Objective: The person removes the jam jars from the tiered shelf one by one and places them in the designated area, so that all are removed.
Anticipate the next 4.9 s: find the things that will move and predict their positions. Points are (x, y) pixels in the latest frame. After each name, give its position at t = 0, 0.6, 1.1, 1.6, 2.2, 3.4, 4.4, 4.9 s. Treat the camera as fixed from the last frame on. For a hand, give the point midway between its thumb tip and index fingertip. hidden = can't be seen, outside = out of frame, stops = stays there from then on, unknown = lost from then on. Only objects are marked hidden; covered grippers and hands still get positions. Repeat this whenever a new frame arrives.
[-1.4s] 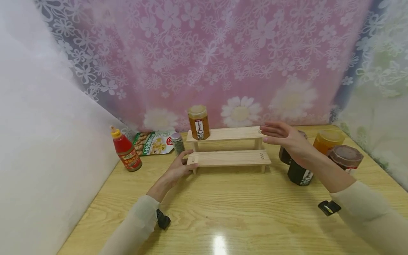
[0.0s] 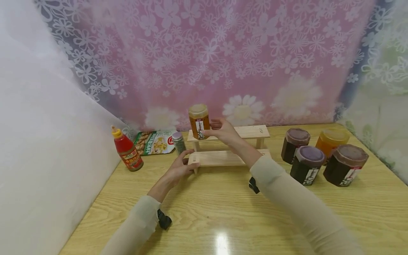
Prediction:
amber jam jar with pale yellow lid: (200, 123) (199, 121) (203, 124) (213, 127) (231, 138) (304, 181) (338, 189) (340, 186)
right hand: (212, 124) (203, 123) (205, 127) (215, 130) (231, 142) (306, 180) (338, 186) (341, 185)

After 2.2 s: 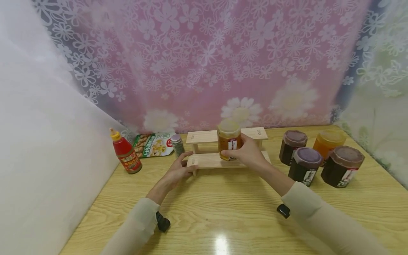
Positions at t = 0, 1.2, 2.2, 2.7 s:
amber jam jar with pale yellow lid: (229, 140) (302, 182) (335, 190) (337, 186)
right hand: (229, 144) (304, 181) (336, 187) (338, 185)

